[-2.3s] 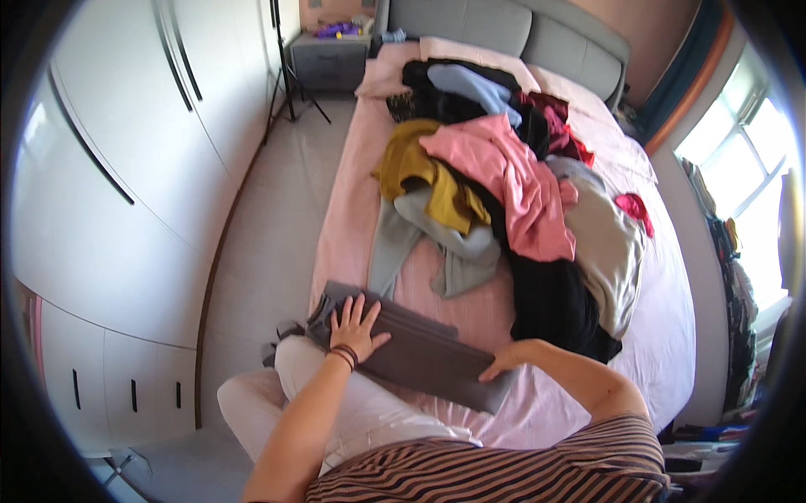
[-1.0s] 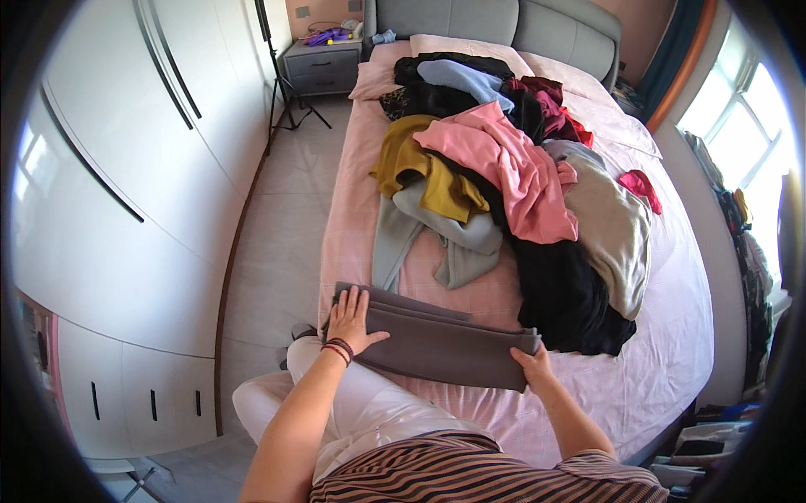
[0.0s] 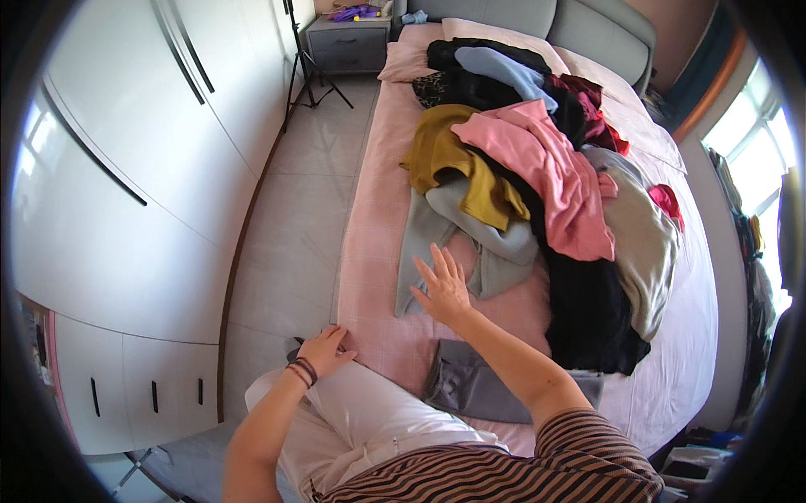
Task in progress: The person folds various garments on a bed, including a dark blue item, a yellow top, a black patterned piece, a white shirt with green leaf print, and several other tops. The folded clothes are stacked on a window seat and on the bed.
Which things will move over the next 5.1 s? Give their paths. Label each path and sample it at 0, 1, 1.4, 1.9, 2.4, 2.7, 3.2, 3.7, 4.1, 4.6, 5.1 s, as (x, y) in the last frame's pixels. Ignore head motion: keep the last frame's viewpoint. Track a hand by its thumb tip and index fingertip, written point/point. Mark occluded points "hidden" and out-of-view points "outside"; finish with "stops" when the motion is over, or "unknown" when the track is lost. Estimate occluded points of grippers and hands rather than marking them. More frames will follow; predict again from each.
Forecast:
black trousers: (489, 50) (489, 50) (489, 50) (489, 50) (489, 50) (489, 50) (492, 48) outside outside outside outside
left hand: (351, 354)/(341, 328) (282, 389)/(283, 382) (205, 330)/(203, 329) (196, 222)/(196, 222) (325, 99)/(326, 105) (425, 69)/(435, 71) (475, 55)/(484, 57) outside outside outside unknown
right hand: (419, 289)/(420, 258) (380, 332)/(391, 321) (419, 355)/(419, 357) (366, 237)/(367, 245) (398, 200)/(398, 204) (382, 175)/(382, 183) (253, 153)/(253, 169) (433, 11)/(474, 18) outside unknown

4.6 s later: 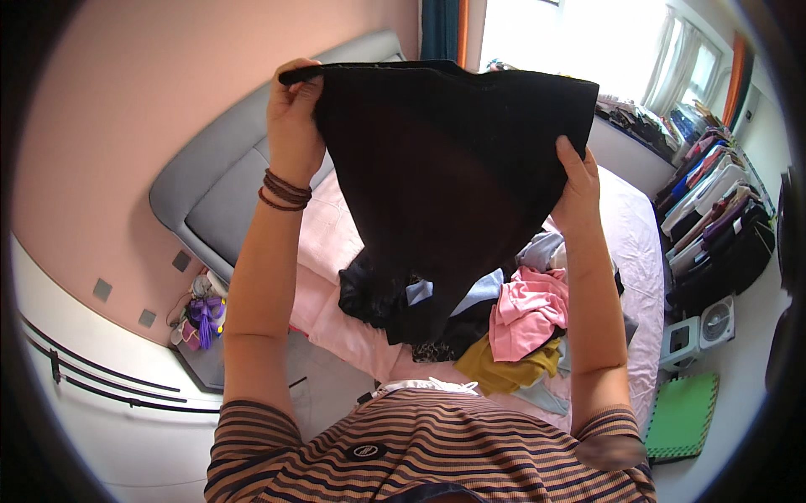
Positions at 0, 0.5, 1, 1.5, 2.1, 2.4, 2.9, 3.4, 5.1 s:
black trousers: (441, 189) (459, 207) (440, 171) (436, 166) (483, 288) (446, 308) (462, 269) (494, 232) (557, 393)
left hand: (313, 77)/(309, 62) (443, 38)/(463, 33) (399, 213)/(406, 187) (418, 240)/(415, 193) (437, 329)/(462, 291) (437, 267)/(453, 264) (464, 235)/(473, 230) (458, 209)/(462, 185) (552, 375)/(556, 363)
right hand: (566, 138)/(550, 125) (458, 107)/(446, 99) outside outside (566, 160)/(549, 167) (513, 290)/(476, 314) (483, 289)/(480, 267) (561, 185)/(550, 178) (531, 434)/(530, 443)

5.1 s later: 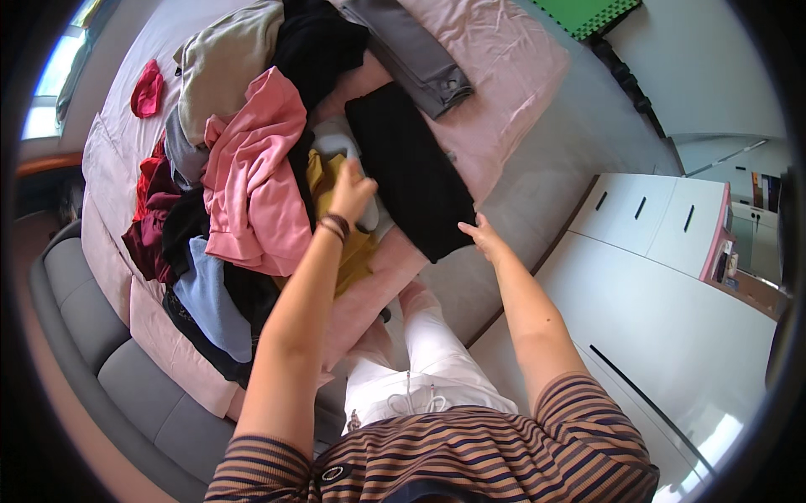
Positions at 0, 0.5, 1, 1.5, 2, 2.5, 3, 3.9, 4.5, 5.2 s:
black trousers: (411, 170) (408, 168) (413, 171) (377, 210) stops
dark navy trousers: (201, 333) (201, 333) (201, 333) (201, 333) (210, 341) (204, 380) (236, 397) (250, 434) (191, 431) (103, 440)
left hand: (371, 182)/(357, 159) (423, 286)/(425, 277) (405, 313)/(404, 303) (330, 340)/(332, 339) (246, 347)/(243, 355) (253, 400)/(254, 385) (222, 381)/(222, 371) (255, 427)/(257, 416) (216, 461)/(213, 442) unknown
right hand: (460, 225)/(476, 216) (446, 211)/(461, 210) (480, 223)/(485, 221) (457, 289)/(459, 283) (370, 329)/(373, 322) (233, 376)/(237, 363) (335, 417)/(332, 405) (272, 440)/(258, 410) (190, 448)/(180, 413) unknown

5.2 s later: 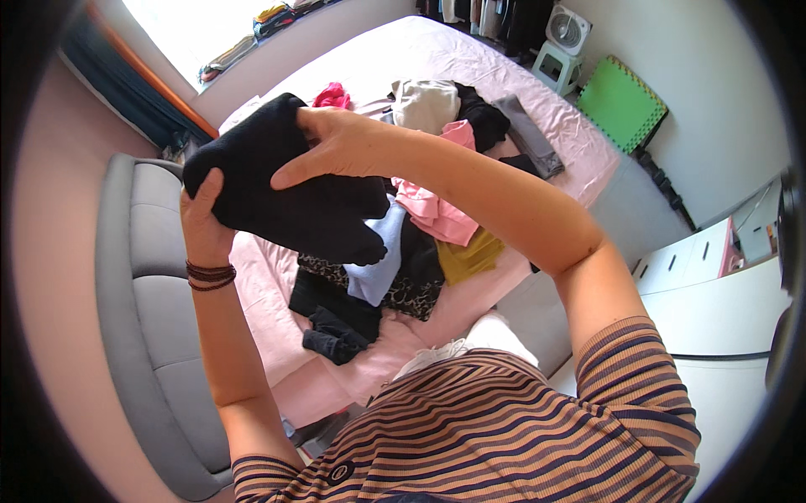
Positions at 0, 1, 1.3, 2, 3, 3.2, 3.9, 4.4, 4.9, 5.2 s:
dark navy trousers: (287, 182) (292, 185) (410, 157) (550, 188) (528, 202) stops
black pleated garment: (334, 302) (334, 302) (334, 302) (334, 302) (334, 302) (334, 302) (334, 302) (321, 300) (310, 314) (322, 318)
left hand: (214, 173)/(220, 153) (191, 95)/(204, 82) (377, 67)/(365, 66) (522, 143)/(520, 141) (502, 183)/(494, 184) (503, 190)/(493, 188) (437, 312)/(435, 312) (360, 324)/(348, 321) (331, 344)/(320, 340) (368, 339)/(361, 324)
right hand: (282, 181)/(283, 150) (399, 237)/(358, 270) (472, 280)/(436, 266) (575, 232)/(566, 236) (559, 245)/(556, 250) (557, 251)/(557, 253) (562, 270)/(569, 263) (501, 299)/(502, 297) (415, 311)/(424, 312) (348, 305)/(356, 322)

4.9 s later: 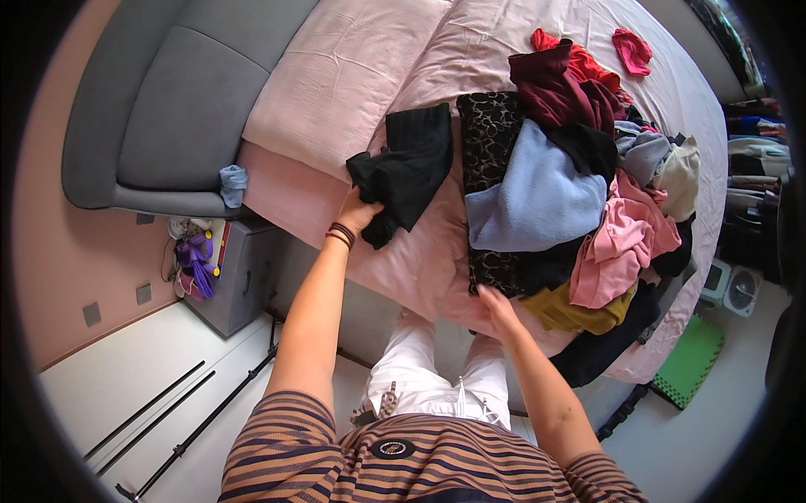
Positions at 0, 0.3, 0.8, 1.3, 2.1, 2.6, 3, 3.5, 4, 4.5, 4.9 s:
gray folded trousers: (667, 302) (667, 302) (667, 302) (667, 302) (667, 302) (663, 294) (683, 333) (670, 348) (599, 333) (630, 280) (630, 280)
black pleated garment: (413, 166) (423, 192) (426, 257) (483, 329) (615, 349) (609, 356) (604, 363) (578, 361) (585, 348) (602, 327) (593, 329)
left hand: (382, 204)/(377, 184) (420, 251)/(435, 233) (399, 255)/(418, 260) (411, 303)/(436, 292) (596, 358)/(592, 330) (580, 368)/(578, 352) (587, 366)/(587, 345) (568, 363)/(573, 340) (591, 359)/(596, 334) (611, 338)/(606, 338) (600, 337)/(596, 335)
right hand: (482, 287)/(479, 287) (450, 204)/(431, 220) (457, 272)/(449, 272) (466, 342)/(454, 313) (650, 323)/(643, 325) (652, 315)/(646, 312) (702, 335)/(697, 330) (662, 387)/(658, 378) (583, 369)/(582, 361) (571, 369)/(564, 364) (579, 387)/(577, 376)

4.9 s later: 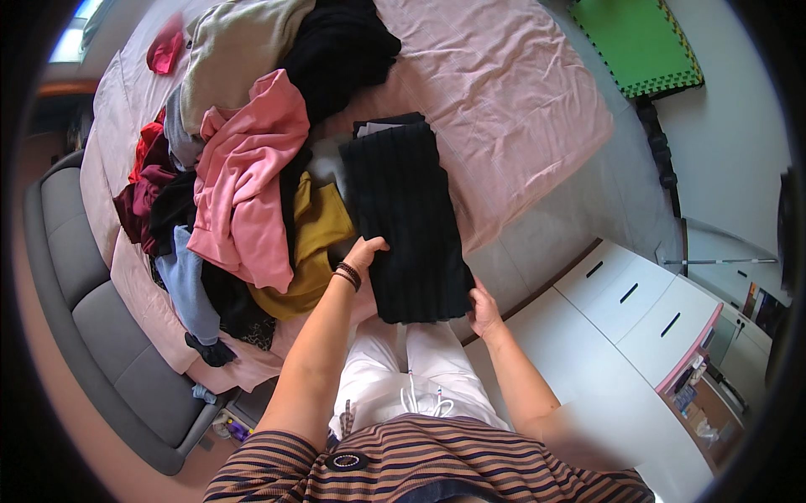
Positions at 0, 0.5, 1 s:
left hand: (387, 247)/(394, 239) (419, 192)/(405, 149) unknown
right hand: (468, 288)/(463, 272) (432, 269)/(437, 233) (393, 270)/(395, 240)

